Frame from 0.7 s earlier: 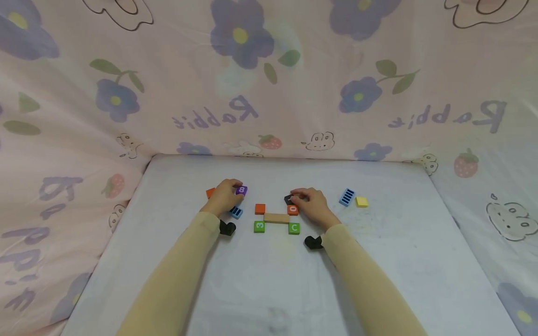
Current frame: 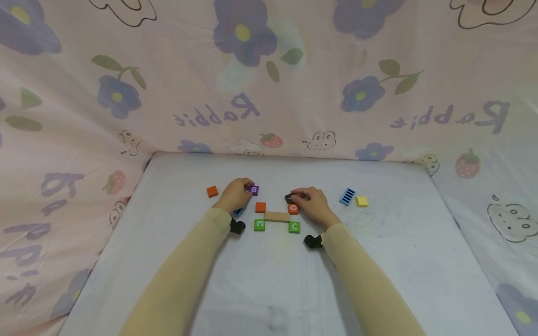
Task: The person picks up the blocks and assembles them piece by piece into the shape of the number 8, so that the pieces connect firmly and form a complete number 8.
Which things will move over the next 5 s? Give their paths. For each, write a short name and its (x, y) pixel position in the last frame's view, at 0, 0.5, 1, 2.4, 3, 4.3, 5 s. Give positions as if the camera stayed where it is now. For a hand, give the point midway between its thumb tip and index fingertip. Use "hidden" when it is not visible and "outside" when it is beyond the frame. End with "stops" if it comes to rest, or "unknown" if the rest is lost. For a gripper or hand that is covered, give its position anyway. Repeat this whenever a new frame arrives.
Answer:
purple block marked 8: (253, 190) (261, 193) (263, 196) stops
left hand: (255, 190) (263, 192) (265, 194) (265, 196) (265, 196) (264, 194) (251, 193)

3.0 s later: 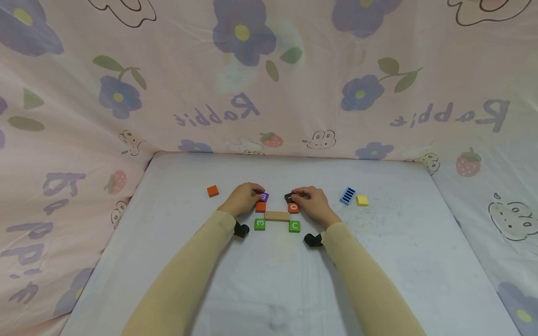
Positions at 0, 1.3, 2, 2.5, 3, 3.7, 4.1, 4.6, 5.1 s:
blue striped rectangular block: (236, 209) (236, 209) (236, 209) (236, 209) (234, 207) (234, 208) (238, 197) (271, 183) (276, 187)
left hand: (265, 195) (265, 193) (251, 192) (233, 204) (232, 206) (231, 209) (236, 201) (270, 186) (276, 188)

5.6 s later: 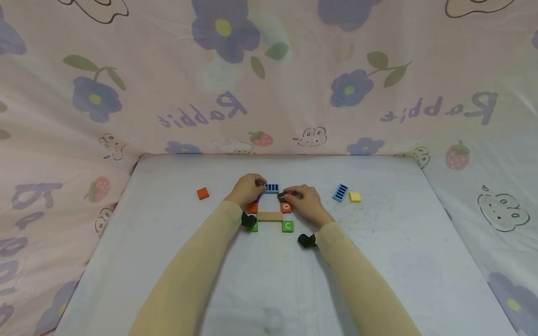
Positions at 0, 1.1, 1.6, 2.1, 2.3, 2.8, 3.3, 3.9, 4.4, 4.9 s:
plain orange square block: (203, 193) (203, 193) (203, 193) (203, 193) (203, 193) (203, 193) (202, 194) (201, 195) (209, 202) (244, 241)
left hand: (268, 186) (267, 189) (265, 187) (241, 188) (233, 191) (210, 192) (202, 195) (203, 197) (212, 205) (246, 244)
right hand: (287, 194) (287, 194) (288, 194) (288, 194) (288, 194) (288, 194) (290, 195) (295, 211) (294, 224) (293, 227)

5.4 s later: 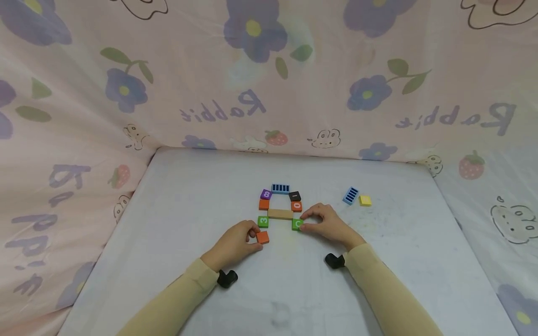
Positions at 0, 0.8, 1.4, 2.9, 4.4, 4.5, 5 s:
right hand: (303, 225) (303, 225) (303, 225) (305, 223) (370, 202) (370, 202) (368, 207)

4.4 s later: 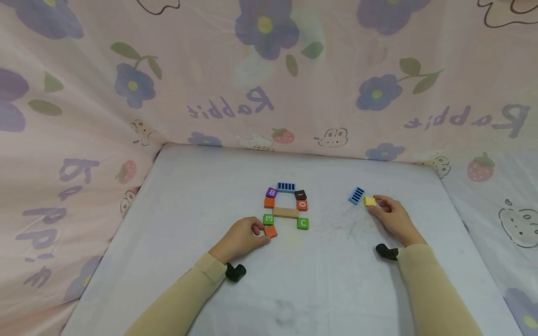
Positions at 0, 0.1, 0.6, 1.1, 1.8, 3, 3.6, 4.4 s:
yellow square block: (370, 201) (369, 202) (368, 204) (368, 210) (329, 220) (304, 236) stops
right hand: (376, 202) (376, 202) (374, 207) (374, 214) (334, 226) (310, 242) stops

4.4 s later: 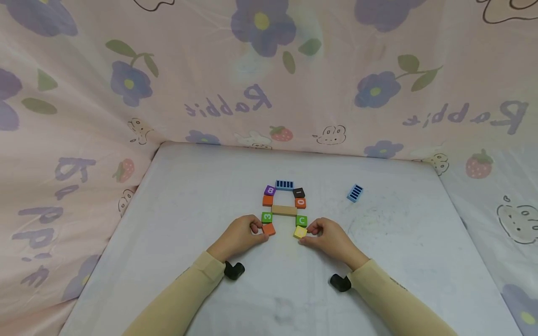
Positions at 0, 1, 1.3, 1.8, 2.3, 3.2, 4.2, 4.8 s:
right hand: (307, 239) (306, 239) (307, 239) (337, 211) (362, 191) (357, 192) (355, 200) (355, 203)

